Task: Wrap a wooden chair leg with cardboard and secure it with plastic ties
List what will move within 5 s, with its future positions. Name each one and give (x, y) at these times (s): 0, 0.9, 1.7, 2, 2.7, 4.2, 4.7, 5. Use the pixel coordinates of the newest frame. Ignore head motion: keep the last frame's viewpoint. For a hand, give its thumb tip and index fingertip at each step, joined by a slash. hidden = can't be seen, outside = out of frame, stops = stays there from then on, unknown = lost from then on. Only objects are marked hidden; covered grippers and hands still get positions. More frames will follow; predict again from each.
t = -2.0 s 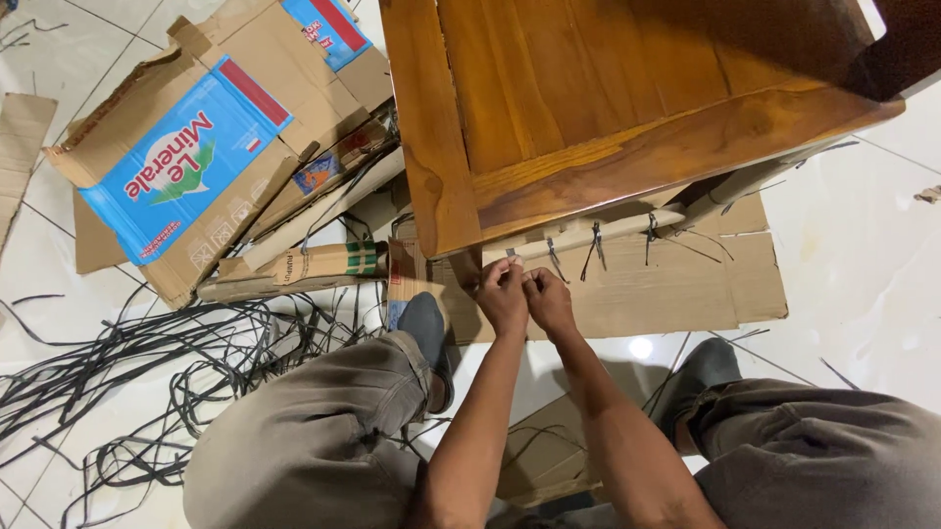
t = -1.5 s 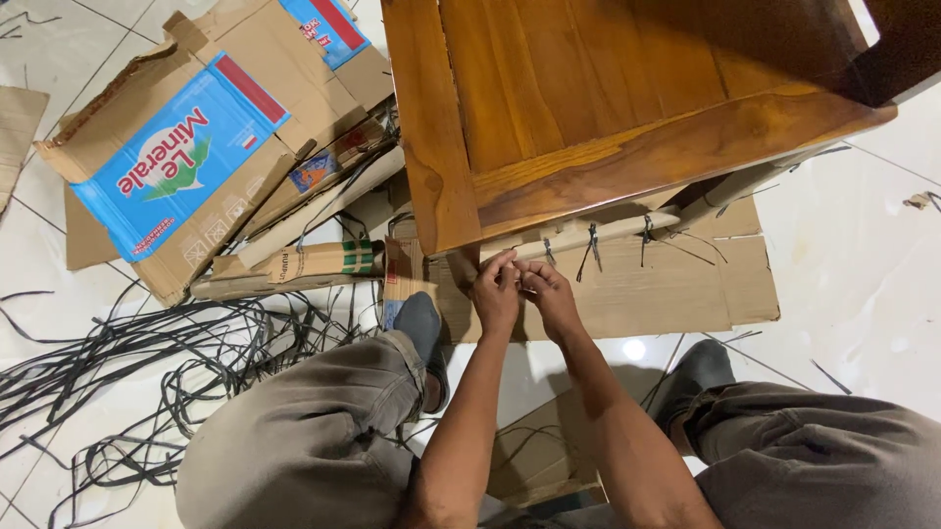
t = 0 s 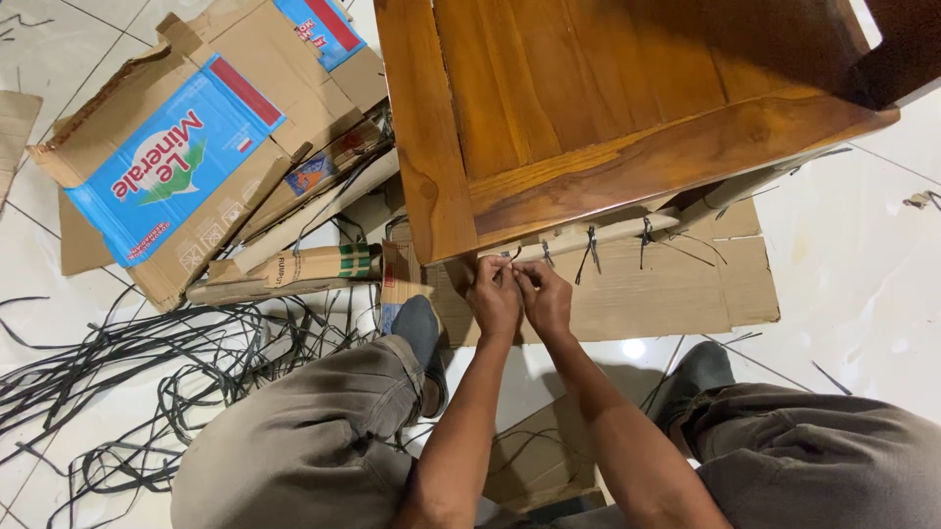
right hand: (514, 274)/(514, 267) (519, 272)/(518, 269) (516, 268)/(512, 263) (514, 273)/(510, 264) (515, 271)/(512, 269) (524, 262)/(526, 256) (528, 258)/(539, 254) (529, 270)/(531, 265)

